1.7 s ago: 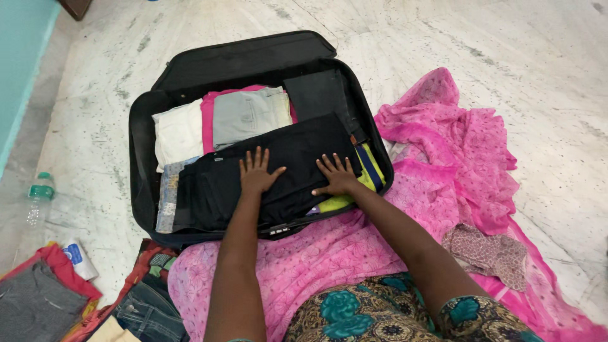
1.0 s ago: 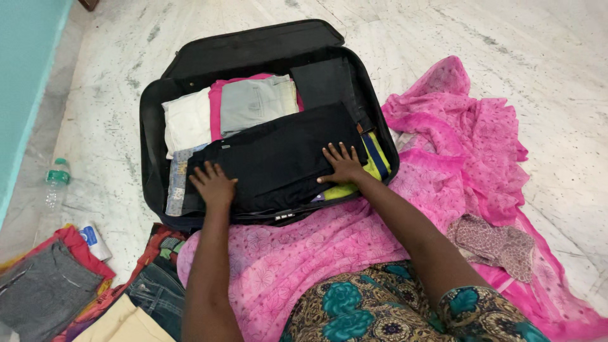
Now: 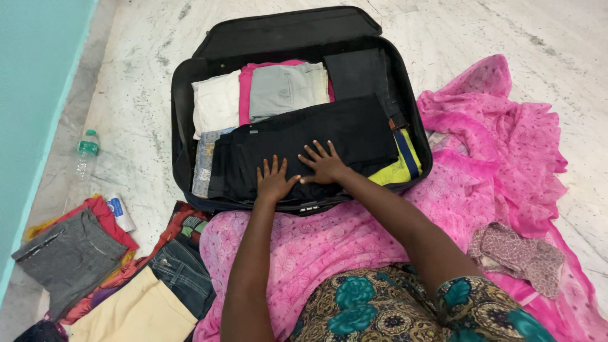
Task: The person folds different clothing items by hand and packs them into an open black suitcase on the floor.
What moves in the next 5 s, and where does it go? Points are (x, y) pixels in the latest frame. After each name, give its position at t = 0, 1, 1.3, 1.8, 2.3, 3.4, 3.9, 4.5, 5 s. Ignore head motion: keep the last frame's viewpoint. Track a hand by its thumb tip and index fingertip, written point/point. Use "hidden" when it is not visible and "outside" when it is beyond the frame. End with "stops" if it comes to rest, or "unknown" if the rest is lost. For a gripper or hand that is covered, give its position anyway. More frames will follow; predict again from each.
left hand: (300, 178)/(284, 159) (297, 179)/(282, 161) (297, 182)/(282, 163) (298, 183)/(282, 165) (299, 181)/(284, 162) (298, 182)/(282, 164) (296, 183)/(282, 164) (297, 180)/(283, 160) (324, 162)/(308, 136)
right hand: (301, 182)/(300, 156) (333, 165)/(335, 141) (298, 169)/(292, 148) (318, 139)/(324, 117) (357, 146)/(370, 123) (307, 166)/(305, 143) (335, 135)/(347, 111) (349, 157)/(368, 136) (349, 162)/(368, 139)

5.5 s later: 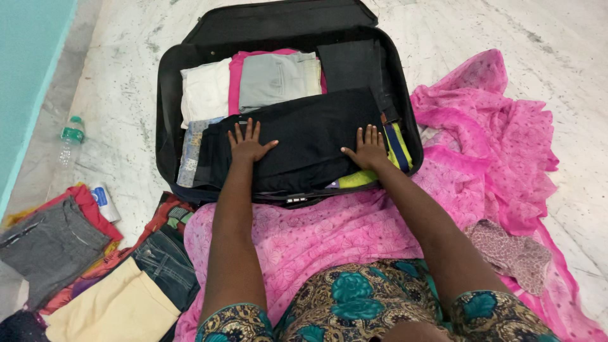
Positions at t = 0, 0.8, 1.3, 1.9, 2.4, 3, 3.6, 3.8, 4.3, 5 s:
left hand: (278, 144)/(257, 121) (259, 163)/(237, 151) (338, 165)/(328, 133) (297, 181)/(285, 149) (267, 179)/(246, 150) (332, 154)/(323, 130) (289, 161)/(269, 135) (276, 165)/(256, 144) (272, 161)/(254, 149) (271, 162)/(255, 151)
right hand: (343, 148)/(361, 127) (342, 147)/(361, 125) (345, 149)/(363, 126) (344, 147)/(360, 126) (344, 145)/(361, 124) (345, 147)/(362, 125) (344, 148)/(360, 127) (344, 147)/(360, 126) (344, 146)/(360, 126) (289, 168)/(286, 144)

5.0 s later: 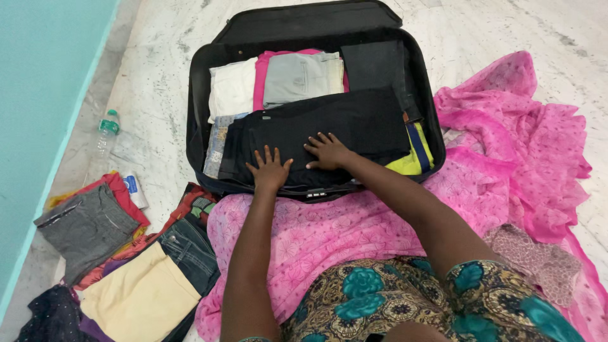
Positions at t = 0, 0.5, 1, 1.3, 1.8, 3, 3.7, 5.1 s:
right hand: (309, 166)/(306, 142) (338, 136)/(349, 108) (373, 140)/(392, 115) (368, 148)/(390, 130) (324, 154)/(332, 136) (325, 162)/(330, 143) (319, 155)/(319, 138) (369, 145)/(385, 123)

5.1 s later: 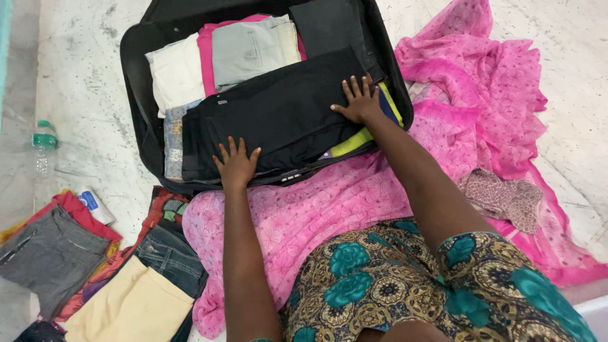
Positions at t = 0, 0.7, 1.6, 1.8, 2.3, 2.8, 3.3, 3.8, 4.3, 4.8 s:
black trousers: (277, 116) (277, 116) (280, 113) (279, 113) (279, 113) (277, 115) (256, 121) (255, 125) stops
right hand: (332, 107)/(345, 80) (349, 100)/(370, 72) (353, 90)/(364, 75) (349, 100)/(355, 82) (352, 100)/(361, 76) (351, 100)/(356, 88) (325, 117)/(321, 99) (310, 146)/(311, 136) (311, 141)/(310, 129) (308, 149)/(305, 135)

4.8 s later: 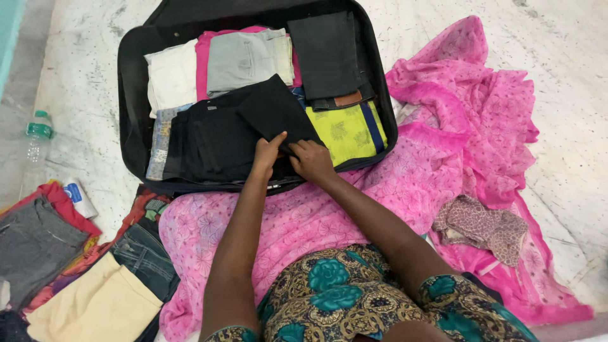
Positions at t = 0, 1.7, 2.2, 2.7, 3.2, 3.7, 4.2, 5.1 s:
black trousers: (245, 132) (285, 104) (231, 123) (232, 124) (233, 136) (235, 136) (231, 134) (237, 148)
right hand: (292, 159)/(290, 146) (264, 132)/(266, 130) (285, 108)/(287, 98) (293, 139)/(283, 127) (291, 179)/(279, 158) (296, 169)/(292, 154) (286, 132)/(291, 94) (291, 139)/(299, 109)

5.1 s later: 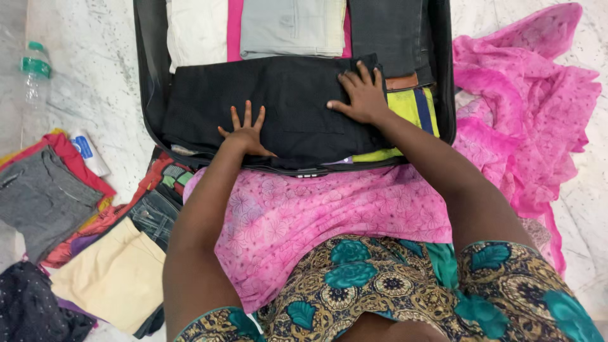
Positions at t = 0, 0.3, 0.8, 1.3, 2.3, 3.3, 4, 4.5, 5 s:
left hand: (276, 160)/(263, 107) (276, 160)/(264, 107) (277, 162)/(265, 110) (278, 162)/(265, 110) (280, 162)/(267, 110) (280, 153)/(268, 105) (278, 164)/(279, 151) (245, 143)/(224, 120) (235, 157)/(206, 117)
right hand: (331, 107)/(342, 75) (336, 90)/(353, 63) (341, 102)/(355, 78) (345, 95)/(353, 69) (343, 35)/(357, 12) (326, 99)/(332, 70) (324, 162)/(309, 128) (322, 155)/(318, 119) (339, 163)/(329, 115)

